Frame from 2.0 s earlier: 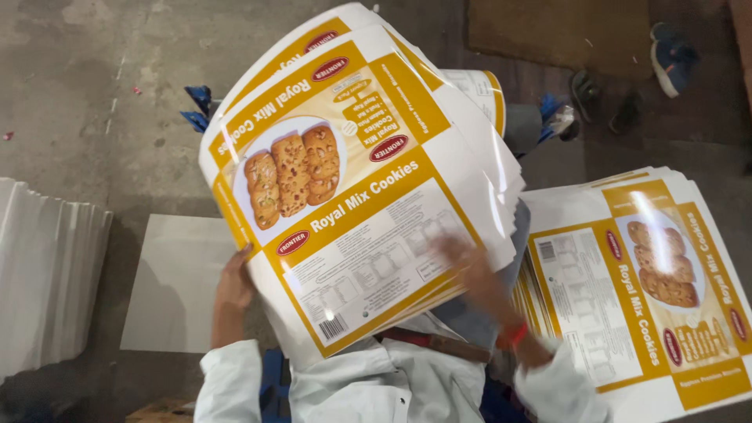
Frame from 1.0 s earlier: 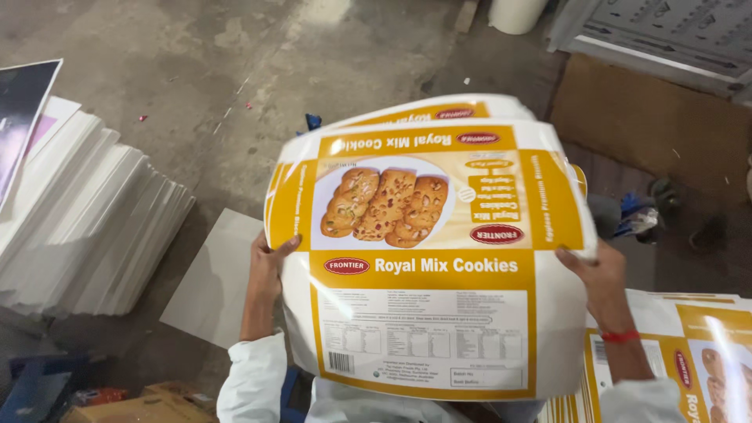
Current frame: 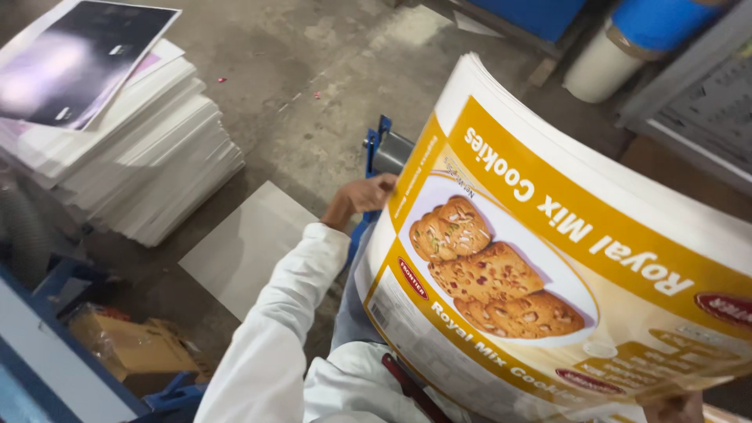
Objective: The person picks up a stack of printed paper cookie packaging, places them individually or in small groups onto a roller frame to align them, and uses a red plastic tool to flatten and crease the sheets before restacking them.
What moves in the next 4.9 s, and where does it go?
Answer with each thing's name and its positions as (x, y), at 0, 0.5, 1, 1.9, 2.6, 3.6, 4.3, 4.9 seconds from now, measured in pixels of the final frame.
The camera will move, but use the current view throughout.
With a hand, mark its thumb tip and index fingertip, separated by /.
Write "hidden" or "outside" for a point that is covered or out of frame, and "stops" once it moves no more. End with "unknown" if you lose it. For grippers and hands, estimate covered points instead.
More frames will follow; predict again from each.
bundle of printed cookie packaging sheets: (541, 282) (585, 230) (551, 240) (549, 199) (623, 230) (579, 279) (522, 245) (749, 401)
left hand: (401, 208)/(418, 192) (442, 189)/(440, 175) (513, 261)/(520, 253) (501, 265)/(495, 258) (595, 179)/(583, 127) (435, 193)/(436, 174) (411, 244)/(405, 227) (638, 326)/(640, 292)
right hand: (640, 353)/(648, 331) (655, 346)/(679, 310) (534, 299)/(516, 247) (588, 150)/(609, 113) (633, 286)/(636, 285) (738, 402)/outside (546, 410)/(566, 411) outside

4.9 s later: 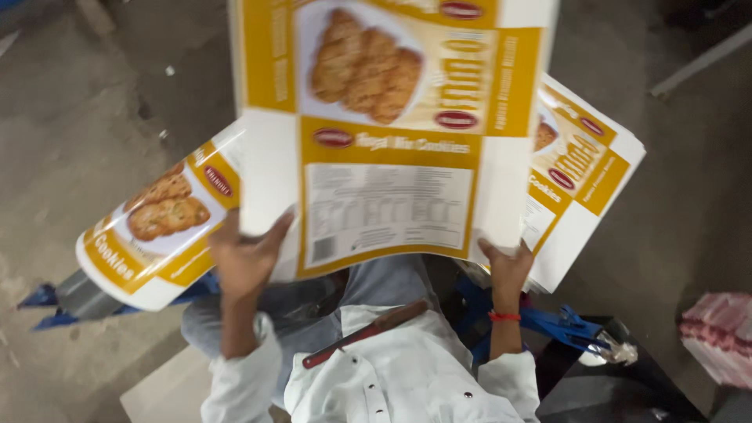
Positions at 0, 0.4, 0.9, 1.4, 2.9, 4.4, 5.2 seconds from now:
bundle of printed cookie packaging sheets: (394, 129) (549, 107) (514, 144) (496, 156) stops
red flat tool with brown handle: (365, 335) (365, 335) (365, 335) (365, 335) (287, 301) (270, 252) (314, 201)
roll of printed cookie packaging: (170, 223) (170, 223) (170, 223) (186, 163) (154, 206) (134, 205) (139, 210)
left hand: (288, 215)/(261, 197) (429, 125)/(413, 117) (422, 150)/(401, 137) (223, 178)/(195, 169) (224, 194)/(206, 161) (237, 194)/(188, 172) (222, 202)/(183, 177)
right hand: (483, 239)/(498, 231) (567, 247)/(591, 251) (552, 247)/(565, 272) (435, 278)/(430, 269) (243, 299)/(243, 305) (234, 243)/(234, 242) (285, 171)/(285, 177)

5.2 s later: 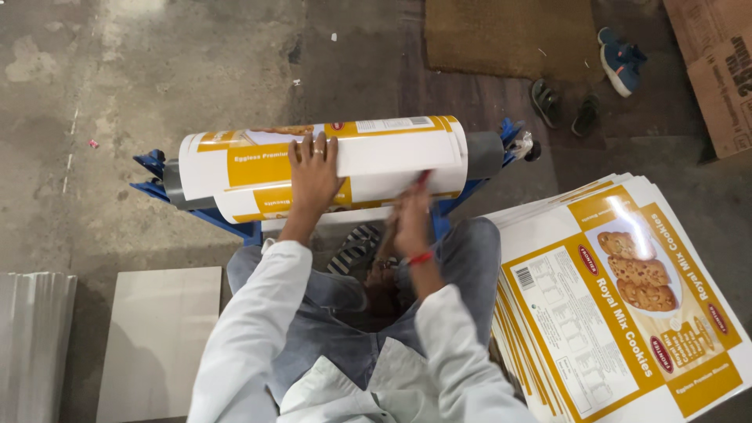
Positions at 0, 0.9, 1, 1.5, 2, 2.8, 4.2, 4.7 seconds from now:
red flat tool with brown handle: (403, 217) (380, 224) (404, 214) (460, 188) (439, 192) (449, 185) (443, 179) (398, 195)
roll of printed cookie packaging: (325, 167) (316, 157) (313, 156) (328, 166) (312, 157) (312, 164) (305, 162) (310, 159)
left hand: (343, 176)/(331, 138) (335, 172)/(321, 131) (319, 155)/(312, 126) (331, 165)/(327, 134) (315, 136)/(309, 113) (315, 143)/(308, 120) (312, 142)/(301, 117) (302, 136)/(302, 116)
right hand: (412, 185)/(409, 190) (376, 197)/(373, 209) (401, 192)/(399, 202) (455, 172)/(449, 179) (438, 176)/(432, 187) (449, 169)/(442, 176) (444, 158)/(439, 167) (407, 180)/(408, 193)

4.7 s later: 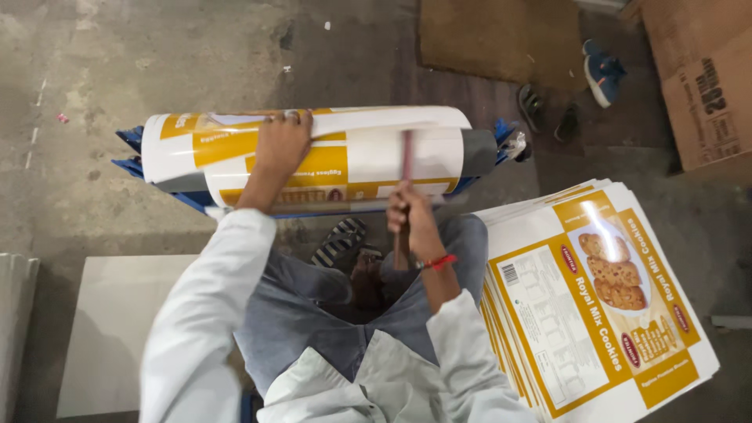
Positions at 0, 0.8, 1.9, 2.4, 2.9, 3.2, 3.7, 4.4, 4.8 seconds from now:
bundle of printed cookie packaging sheets: hidden hidden (310, 156) (318, 170) (342, 218) (372, 208) (331, 183) (308, 262) (290, 284)
red flat tool with brown handle: (404, 200) (406, 204) (401, 261) (413, 371) stops
roll of printed cookie packaging: (311, 159) (318, 161) (334, 192) hidden hidden hidden hidden (456, 225) (456, 225)
left hand: (305, 136)/(307, 116) (313, 144)/(310, 135) (314, 172)/(320, 153) (322, 210)/(326, 188) (282, 292)/(273, 278) (230, 214)/(222, 209) (265, 245)/(259, 226) (200, 314)/(221, 295) (151, 327)/(151, 316)
right hand: (408, 186)/(408, 199) (403, 188)/(399, 198) (395, 265)/(396, 277) (480, 192)/(478, 191) (467, 283)/(466, 265) (477, 261)/(471, 243) (387, 273)/(367, 273) (427, 236)/(418, 237) (396, 223)/(383, 219)

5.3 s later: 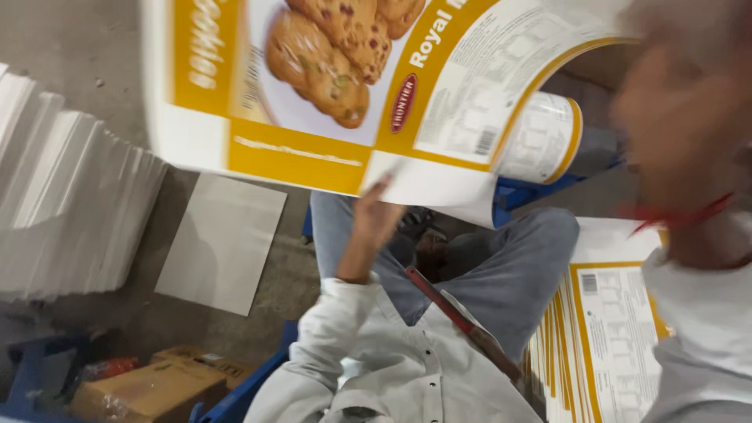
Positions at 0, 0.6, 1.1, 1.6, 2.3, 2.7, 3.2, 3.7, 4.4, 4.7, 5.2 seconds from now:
bundle of printed cookie packaging sheets: (394, 76) (454, 111) (461, 119) (488, 169) (478, 250) (476, 198) (531, 203) outside (750, 361) stops
red flat tool with brown handle: (464, 325) (464, 325) (464, 325) (464, 325) (464, 325) (464, 325) (464, 325) (464, 325) (464, 325) (464, 325) (470, 343)
roll of printed cookie packaging: (538, 137) (538, 137) (538, 137) (538, 137) (538, 137) (538, 137) (538, 137) (538, 137) (538, 137) (538, 137) (519, 140)
left hand: (385, 182)/(392, 165) (456, 213)/(451, 208) (436, 207)/(428, 193) (371, 107)/(341, 85) (331, 232)/(333, 214) (347, 235)/(342, 223) (382, 240)/(369, 218) (690, 280)/(680, 258) (637, 273)/(620, 228) (615, 234)/(619, 209) (462, 109)/(443, 104)
right hand: (600, 117)/(608, 50) (445, 132)/(450, 83) (524, 43)/(527, 15) (504, 259)/(506, 247) (581, 340)/(592, 327) (535, 315)/(551, 301) (574, 325)/(602, 315) outside outside outside (508, 370)/(509, 351)

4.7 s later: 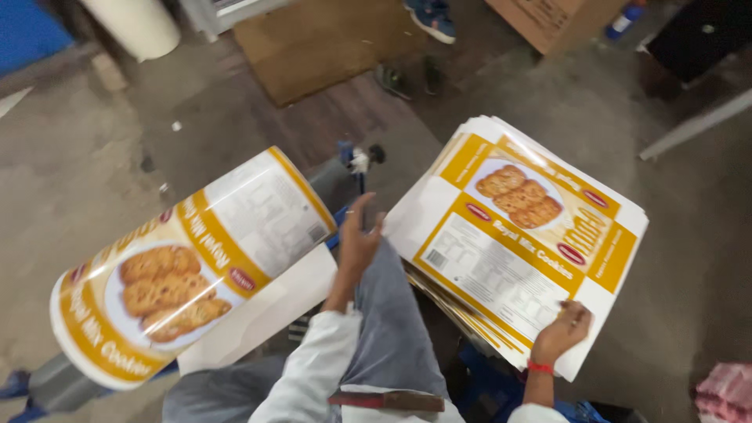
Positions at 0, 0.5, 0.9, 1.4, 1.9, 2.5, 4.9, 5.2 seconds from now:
red flat tool with brown handle: (388, 401) (381, 373) (388, 329) (381, 276) (294, 277) (338, 212) (372, 315) (376, 319)
roll of printed cookie packaging: (194, 268) (220, 242) (213, 250) (199, 262) (202, 257) (179, 261) hidden (227, 228)
left hand: (377, 219)/(365, 199) (185, 225)/(172, 230) (226, 286)/(202, 279) (185, 243)/(167, 230) (237, 256)/(190, 228) (181, 250)/(157, 229) unknown
right hand: (558, 303)/(556, 305) (382, 397)/(374, 379) (371, 351)/(378, 352) (355, 296)/(355, 302) (258, 272)/(260, 264) (308, 228)/(307, 233) (384, 314)/(386, 327) (381, 316)/(384, 329)

